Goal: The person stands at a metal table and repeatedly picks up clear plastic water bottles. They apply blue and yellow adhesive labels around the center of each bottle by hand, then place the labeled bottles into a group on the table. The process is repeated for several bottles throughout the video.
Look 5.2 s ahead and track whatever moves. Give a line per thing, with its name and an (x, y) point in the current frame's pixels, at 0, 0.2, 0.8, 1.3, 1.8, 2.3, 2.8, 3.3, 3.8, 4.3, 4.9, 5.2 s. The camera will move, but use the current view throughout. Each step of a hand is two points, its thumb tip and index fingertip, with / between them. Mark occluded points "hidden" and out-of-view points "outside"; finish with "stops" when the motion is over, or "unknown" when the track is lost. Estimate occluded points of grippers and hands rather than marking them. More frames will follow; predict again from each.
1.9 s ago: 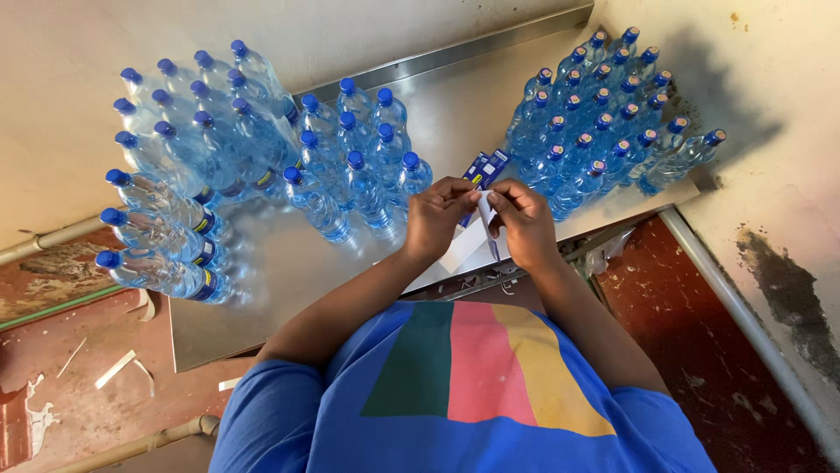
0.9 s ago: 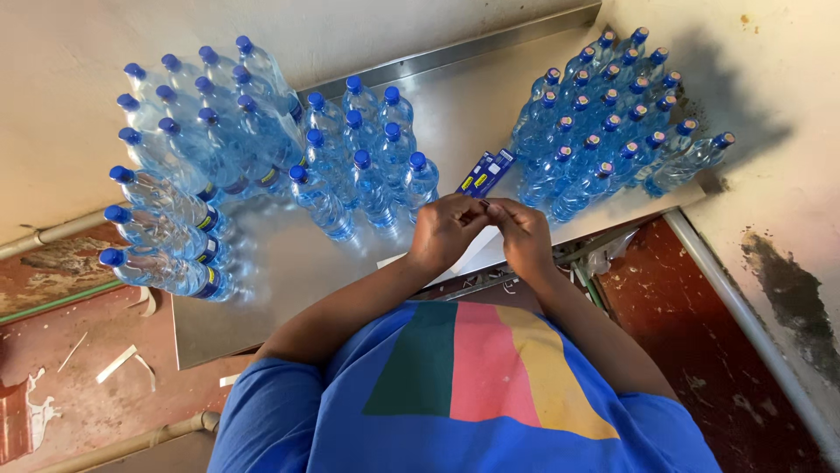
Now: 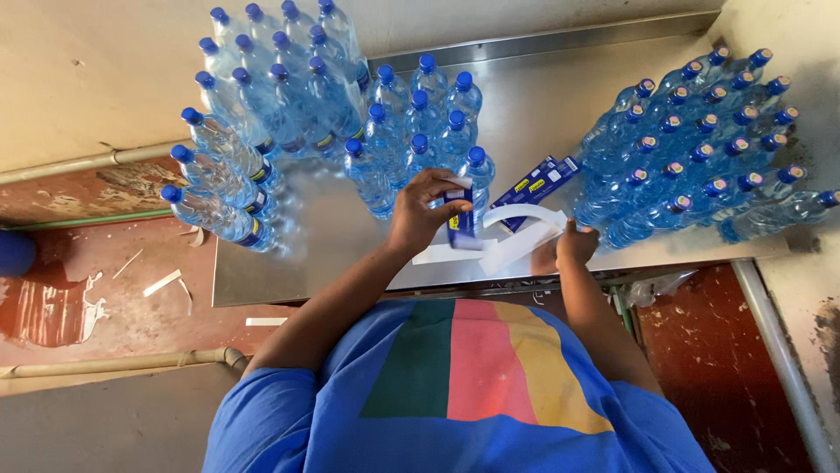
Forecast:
clear water bottle with blue cap: (371, 183) (371, 183) (371, 183) (334, 188) (260, 120) (288, 124) (307, 128) (295, 136) (294, 135) (340, 165) (404, 134) (371, 154)
blue and yellow label: (461, 217) (469, 226) (473, 245) (431, 221) (379, 221) (369, 217) (368, 218) (367, 229) (370, 219) (373, 249) (382, 180) (374, 214)
left hand: (478, 208)/(466, 196) (473, 230)/(467, 228) (390, 211)/(333, 187) (347, 207)/(338, 186) (250, 148)/(287, 126) (277, 137)/(312, 131) (285, 145)/(334, 132) (259, 152)/(334, 140) (276, 152)/(325, 129) (331, 162)/(362, 161) (362, 226)/(348, 187) (329, 193)/(356, 183)
right hand: (570, 206)/(587, 221) (512, 212)/(538, 193) (479, 228)/(473, 215) (442, 191)/(439, 191) (383, 186)/(392, 185) (376, 193)/(385, 188) (374, 191)/(385, 190) (370, 188)/(370, 183) (338, 196)/(347, 177) (323, 160)/(345, 148) (400, 117)/(423, 105) (353, 140)/(378, 122)

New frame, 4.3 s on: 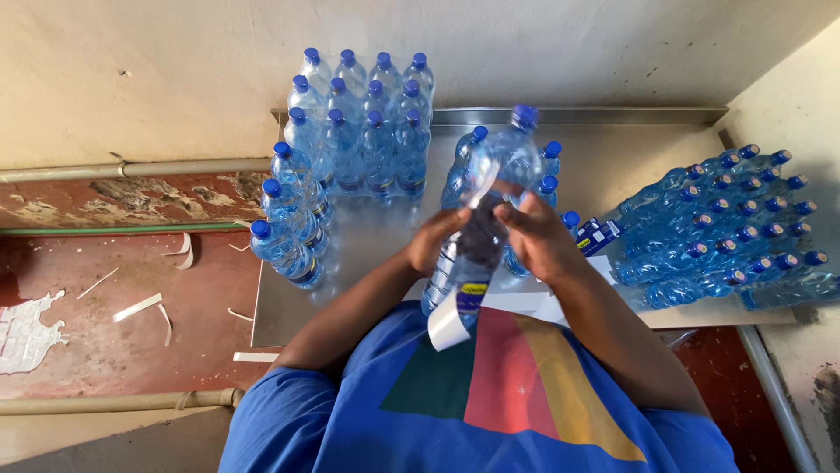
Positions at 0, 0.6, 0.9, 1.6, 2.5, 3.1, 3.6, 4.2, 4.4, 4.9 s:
clear water bottle with blue cap: (486, 217) (530, 191) (496, 206) (382, 233) (335, 187) (343, 192) stops
blue and yellow label: (467, 296) (467, 226) (455, 259) hidden hidden (353, 214) stops
blue and yellow label: hidden hidden hidden hidden hidden hidden hidden (629, 286) (608, 283) (651, 283)
white backing paper strip: (580, 269) (580, 269) (580, 269) (580, 269) (580, 269) (580, 269) (586, 263) (597, 266) (602, 264) hidden
left hand: (480, 213)/(490, 212) (470, 273)/(468, 236) (447, 239)/(463, 230) (415, 232)/(384, 216) (355, 186)/(327, 206) (470, 240)/(467, 243) (605, 269)/(607, 259) (633, 265)/(631, 245) (609, 274)/(612, 260) (648, 262)/(655, 247)
right hand: (498, 214)/(491, 201) (535, 176)/(550, 167) (491, 192)/(508, 178) (379, 259)/(387, 206) (583, 262)/(587, 265) (578, 276)/(583, 274) (622, 278)/(629, 271) (643, 258)/(643, 264) (601, 277)/(604, 277) (643, 270)/(645, 262)

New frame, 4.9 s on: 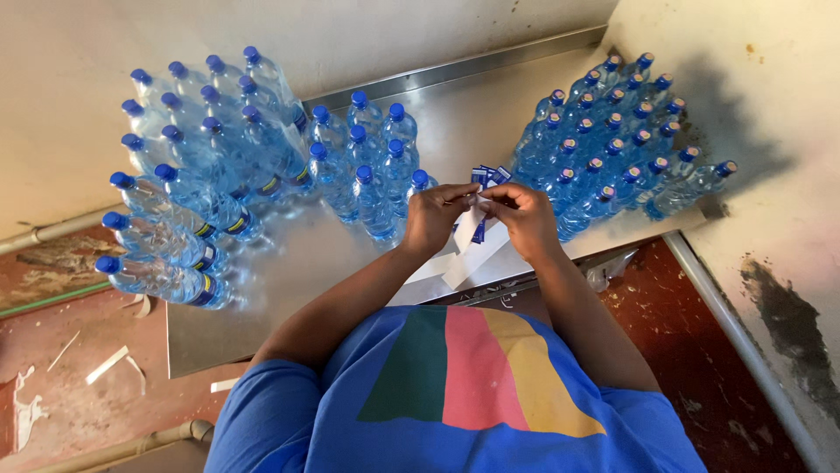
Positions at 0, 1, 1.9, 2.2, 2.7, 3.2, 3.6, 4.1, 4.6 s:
clear water bottle with blue cap: (420, 191) (420, 191) (420, 191) (420, 191) (420, 191) (420, 191) (420, 191) (426, 207) (425, 219)
blue and yellow label: (471, 221) (465, 219) (454, 231) (450, 231) (436, 241) (439, 220) (473, 248) (543, 246) (529, 239)
white backing paper strip: (466, 229) (464, 226) (447, 227) (447, 226) (486, 225) (484, 231) stops
left hand: (477, 200)/(479, 184) (469, 235)/(473, 229) (444, 237)/(446, 234) (450, 239)/(453, 236) (409, 252)/(423, 253) (395, 281)/(413, 260) (418, 289)/(441, 266) (455, 221)/(399, 195) (433, 256)/(445, 232)
right hand: (479, 209)/(482, 201) (473, 211)/(477, 201) (470, 220)/(460, 221) (457, 221)/(451, 223) (508, 203)/(506, 205) (493, 222)/(469, 233) (500, 243)/(501, 235) (575, 255)/(565, 253) (601, 241)/(613, 227)

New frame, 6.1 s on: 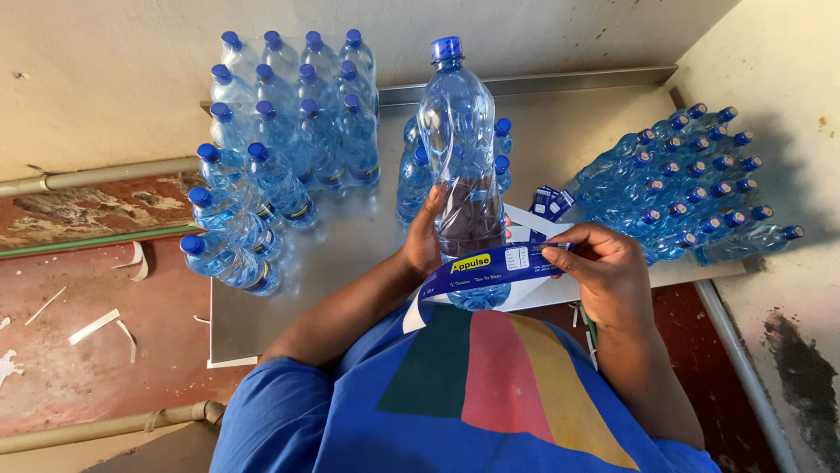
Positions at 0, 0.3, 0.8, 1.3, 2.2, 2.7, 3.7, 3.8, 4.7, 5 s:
clear water bottle with blue cap: (463, 173) (462, 176) (454, 186) (464, 190) (553, 196) (486, 227) (281, 229) stops
blue and yellow label: (475, 269) (473, 271) (451, 280) (465, 283) (486, 224) (455, 286) hidden hidden (311, 241) (311, 241)
left hand: (440, 196)/(482, 184) (437, 199)/(482, 194) (411, 202)/(501, 195) (470, 197)/(524, 211) (486, 299)/(490, 281) (431, 240)/(475, 260) (327, 238)/(314, 231) (319, 236)/(301, 236) (499, 261)/(499, 260) (530, 242)/(520, 254)
right hand: (545, 257)/(554, 252) (536, 249)/(541, 249) (498, 261)/(505, 244) (526, 232)/(514, 204) (578, 184)/(596, 180) (514, 205)/(508, 180) (249, 246)/(253, 183) (280, 252)/(287, 193) (546, 248)/(546, 240) (555, 261)/(559, 261)

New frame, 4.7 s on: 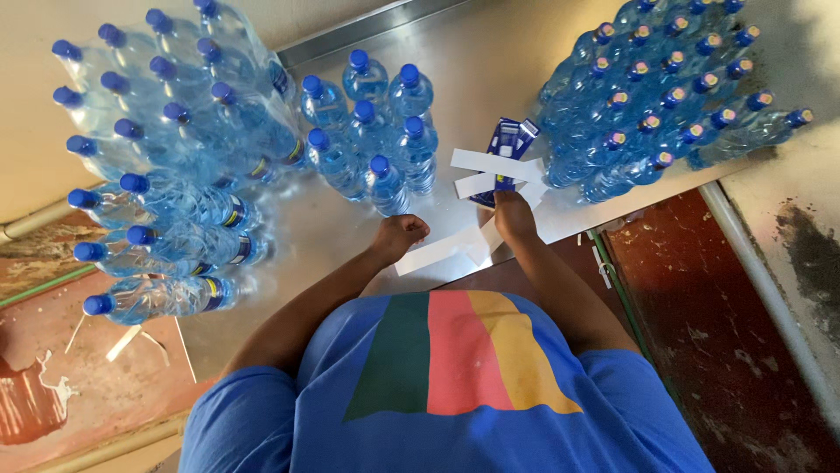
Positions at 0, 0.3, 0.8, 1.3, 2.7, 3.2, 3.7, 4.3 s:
blue and yellow label: (496, 192) (498, 203) (520, 243) (528, 241) (568, 220) (530, 215) (481, 281) (486, 261)
white backing paper strip: hidden (498, 203) (520, 243) (528, 241) (535, 219) (530, 225) (514, 232) (495, 240)
left hand: (436, 233)/(437, 231) (464, 207)/(462, 217) (521, 221)/(526, 212) (536, 222)/(545, 215) (531, 226)/(501, 210) (534, 244)/(524, 218) (517, 237)/(511, 239) (498, 238)/(495, 232)
right hand: (494, 200)/(493, 192) (498, 219)/(503, 218) (532, 218)/(528, 215) (530, 232)/(524, 232) (537, 232)/(533, 237) (535, 211)/(530, 217) (510, 222)/(489, 227) (497, 219)/(488, 217)

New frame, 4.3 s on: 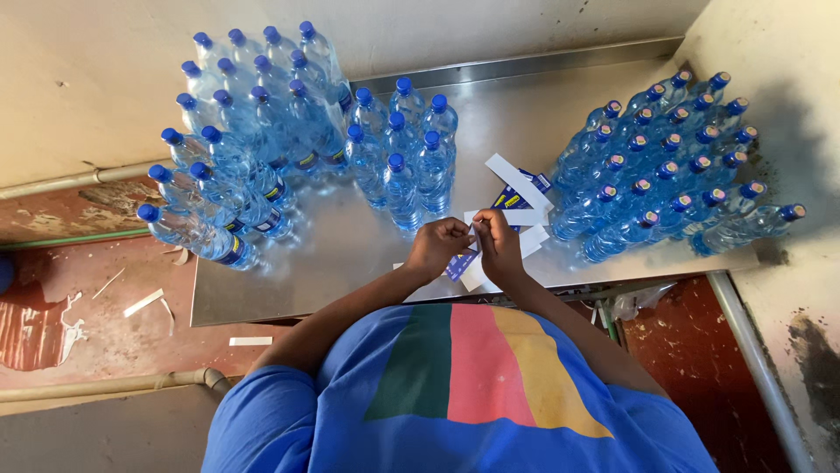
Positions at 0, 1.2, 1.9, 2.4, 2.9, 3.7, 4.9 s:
clear water bottle with blue cap: (403, 196) (403, 196) (395, 201) (350, 173) (347, 168) (341, 166) (361, 184)
blue and yellow label: (463, 259) (449, 268) (500, 246) (409, 266) (377, 248) (372, 248) (348, 264)
white backing paper strip: (475, 242) (453, 258) hidden hidden hidden hidden hidden
left hand: (477, 240)/(476, 236) (457, 239)/(446, 254) (421, 214)/(377, 194) (351, 196)/(367, 177) (338, 182)/(370, 164) (320, 181)/(366, 159) (373, 172)/(383, 177)
right hand: (479, 221)/(474, 222) (458, 252)/(460, 246) (545, 249)/(554, 241) (465, 245)/(475, 244) (436, 230)/(444, 235) (424, 224)/(430, 230) (355, 158)/(356, 166)

